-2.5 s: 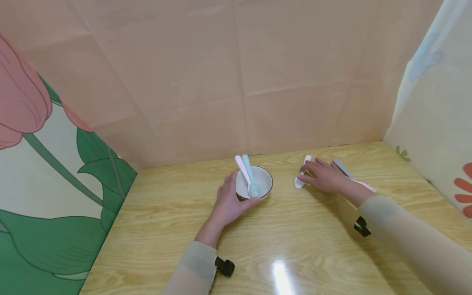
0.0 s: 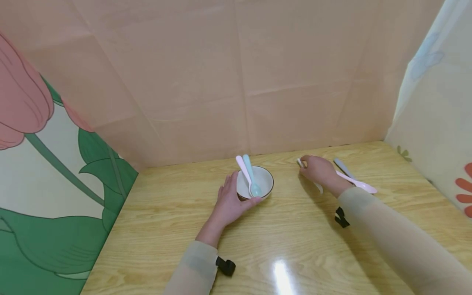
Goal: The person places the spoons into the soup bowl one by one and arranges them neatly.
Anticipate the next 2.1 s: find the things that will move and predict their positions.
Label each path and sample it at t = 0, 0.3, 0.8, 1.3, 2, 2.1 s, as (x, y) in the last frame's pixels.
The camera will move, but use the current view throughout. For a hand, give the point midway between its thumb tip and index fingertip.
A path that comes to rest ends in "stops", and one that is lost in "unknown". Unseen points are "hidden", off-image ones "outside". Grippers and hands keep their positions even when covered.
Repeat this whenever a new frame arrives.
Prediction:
white plastic spoon: (310, 175) (311, 176) (305, 174) (296, 171) (283, 165) (281, 165)
right hand: (311, 164) (312, 163) (306, 158) (299, 153) (290, 146) (289, 146)

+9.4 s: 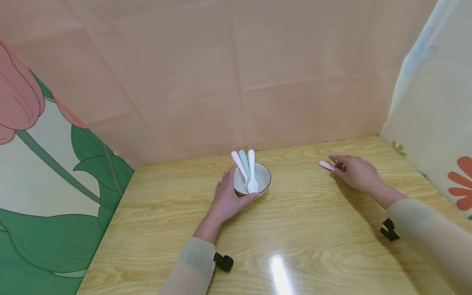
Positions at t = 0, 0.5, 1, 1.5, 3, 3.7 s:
pink plastic spoon: (345, 174) (344, 174) (344, 174) (338, 168) (294, 155) (273, 156)
right hand: (339, 164) (339, 166) (340, 166) (336, 159) (301, 136) (284, 136)

